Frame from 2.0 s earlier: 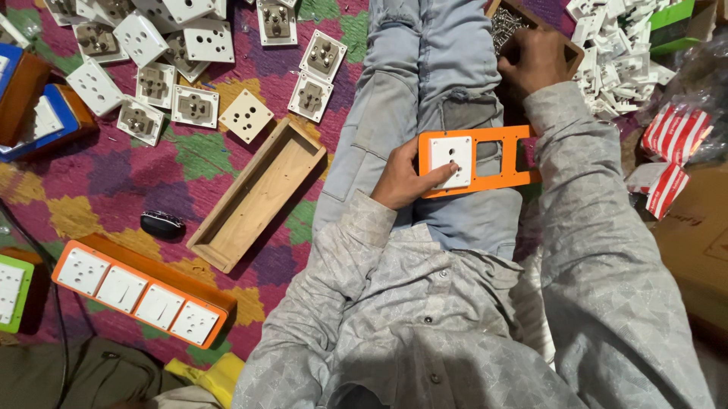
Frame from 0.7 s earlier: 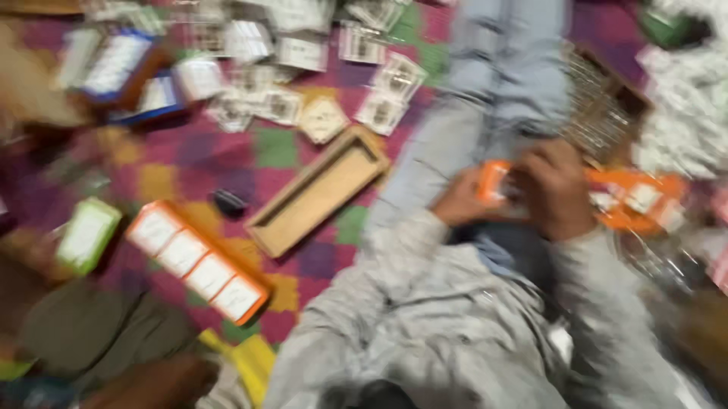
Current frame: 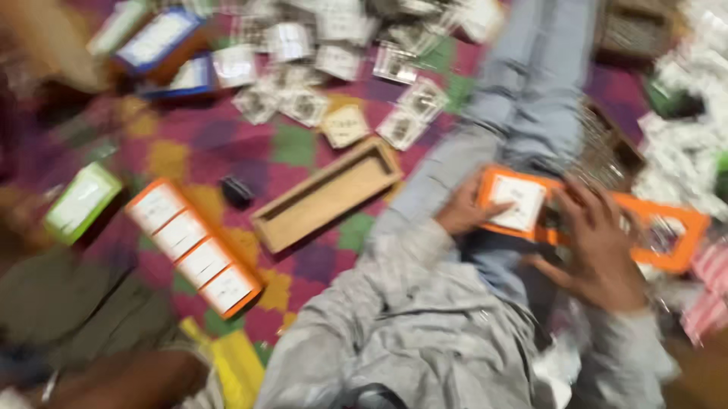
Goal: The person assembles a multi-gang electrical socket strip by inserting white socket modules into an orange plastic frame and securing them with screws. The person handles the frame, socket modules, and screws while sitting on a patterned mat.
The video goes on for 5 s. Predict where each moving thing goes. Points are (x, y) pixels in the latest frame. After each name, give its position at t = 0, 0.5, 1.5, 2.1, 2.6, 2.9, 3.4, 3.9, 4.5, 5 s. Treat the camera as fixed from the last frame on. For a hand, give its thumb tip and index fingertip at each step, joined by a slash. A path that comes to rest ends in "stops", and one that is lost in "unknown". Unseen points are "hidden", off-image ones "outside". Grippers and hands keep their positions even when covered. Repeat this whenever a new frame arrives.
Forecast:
orange plastic frame with socket: (580, 218) (581, 240) (612, 151) (442, 78) (461, 121) (462, 126) (467, 131) stops
left hand: (511, 207)/(506, 173) (509, 225)/(508, 179) (479, 231)/(463, 168) (424, 181)/(475, 174) (432, 177)/(483, 189) (426, 179)/(481, 191) (429, 180)/(486, 195) (434, 183)/(479, 191) stops
right hand: (533, 258)/(559, 196) (539, 258)/(565, 204) (536, 211)/(534, 190) (580, 182)/(588, 176) (591, 184)/(597, 182) (593, 186)/(601, 180) (593, 184)/(601, 185) (503, 220)/(508, 210) (494, 218)/(498, 211) (482, 223)/(501, 211)

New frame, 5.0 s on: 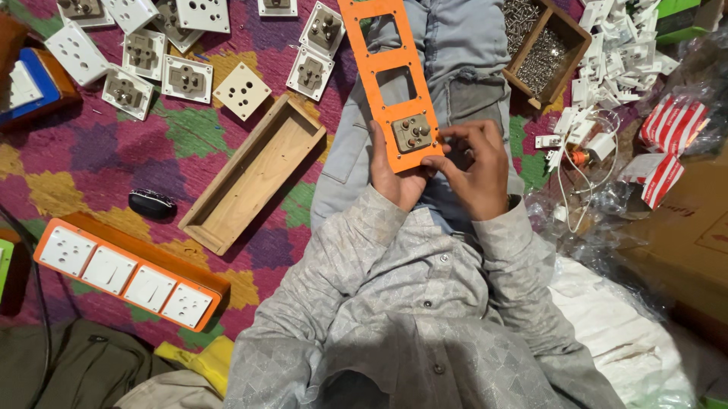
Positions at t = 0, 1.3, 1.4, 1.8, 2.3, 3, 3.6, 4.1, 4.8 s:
orange plastic frame with socket: (388, 59) (388, 59) (387, 59) (388, 59) (388, 58) (417, 83) (394, 73) stops
left hand: (366, 126)/(417, 119) (358, 126)/(414, 119) (358, 126)/(414, 119) (358, 124)/(413, 117) (357, 129)/(415, 123) (426, 159)/(423, 125) (426, 161)/(428, 135) (426, 158)/(426, 134) (426, 155)/(424, 130)
right hand: (427, 157)/(443, 138) (430, 159)/(443, 149) (431, 158)/(445, 147) (430, 158)/(444, 140) (431, 157)/(447, 149) (452, 174)/(455, 157) (511, 41)/(516, 20) (521, 32)/(526, 26) (448, 152)/(452, 146)

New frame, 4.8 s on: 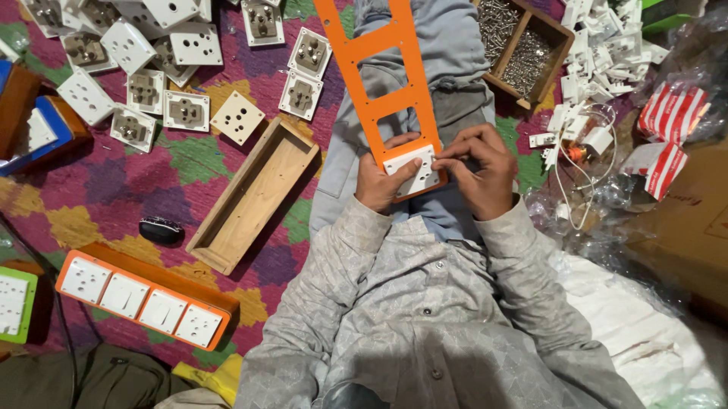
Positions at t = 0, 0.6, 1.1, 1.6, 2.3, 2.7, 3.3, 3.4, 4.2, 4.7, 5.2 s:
orange plastic frame with socket: (383, 89) (398, 91) (397, 92) (350, 94) (386, 195) (309, 95) (390, 152) stops
left hand: (420, 164)/(416, 139) (424, 166)/(422, 143) (423, 169)/(421, 144) (403, 157)/(395, 131) (417, 222)/(447, 178) (295, 125)/(335, 72) (357, 118)/(398, 94) (359, 117)/(397, 92) (360, 117)/(397, 93) (366, 116)/(397, 93) (368, 115)/(402, 93)
right hand: (440, 159)/(443, 153) (431, 158)/(444, 135) (431, 155)/(439, 141) (439, 163)/(432, 155) (493, 180)/(473, 185) (558, 50)/(545, 53) (521, 61)/(527, 61) (534, 47)/(541, 52) (516, 77)/(521, 69) (518, 53)/(520, 48) (419, 91)/(417, 79)

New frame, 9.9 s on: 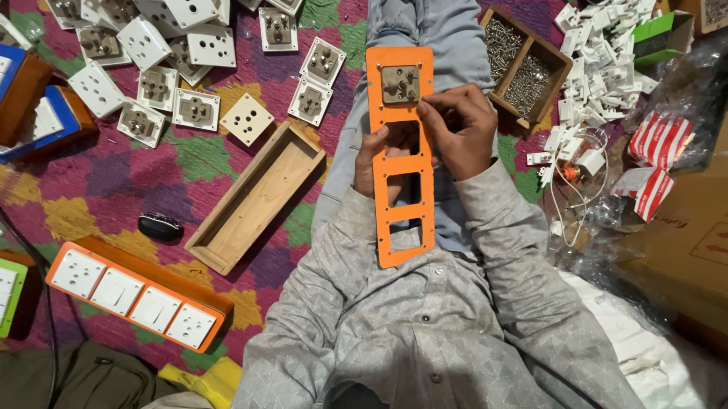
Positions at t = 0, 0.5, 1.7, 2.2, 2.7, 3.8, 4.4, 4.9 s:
orange plastic frame with socket: (402, 162) (403, 163) (403, 163) (404, 163) (399, 164) (399, 165) (398, 163) (395, 145)
left hand: (380, 128)/(413, 109) (385, 133)/(414, 111) (384, 130)/(414, 108) (384, 132)/(415, 111) (377, 131)/(408, 109) (376, 132)/(402, 109) (374, 132)/(403, 108) (364, 114)/(397, 84)
right hand: (422, 107)/(427, 99) (419, 106)/(428, 100) (430, 108)/(435, 97) (425, 109)/(429, 99) (415, 129)/(423, 103) (418, 133)/(424, 108) (419, 131)/(429, 107) (429, 175)/(437, 134)

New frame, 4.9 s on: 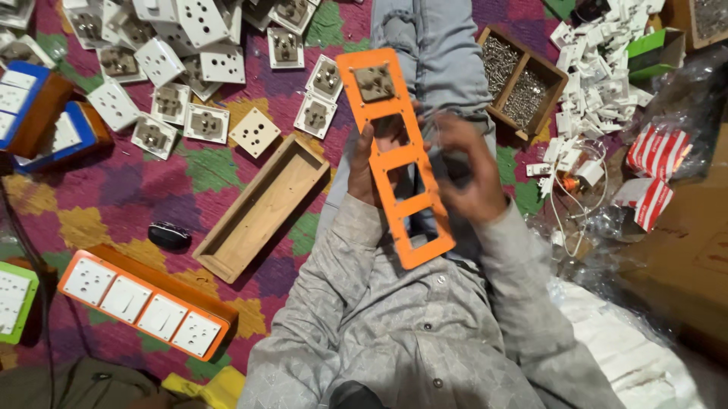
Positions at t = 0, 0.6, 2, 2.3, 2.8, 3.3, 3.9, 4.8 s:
orange plastic frame with socket: (397, 157) (503, 177) (517, 186) (558, 172) (528, 172) (551, 176) (486, 188) (477, 195)
white socket module: (286, 48) (286, 48) (286, 48) (286, 48) (286, 48) (284, 55) (325, 65) hidden
left hand: (367, 127)/(398, 99) (379, 173)/(410, 153) (448, 184)/(431, 156) (456, 178)/(442, 158) (450, 178)/(441, 158) (453, 176)/(446, 160) (446, 180)/(443, 166) (440, 192)/(435, 174)
right hand: (430, 185)/(437, 146) (606, 179)/(586, 176) (341, 147)/(329, 131) (259, 130)/(245, 109) (248, 90)/(209, 66) (288, 73)/(273, 47) (335, 78)/(324, 37) (336, 3)/outside

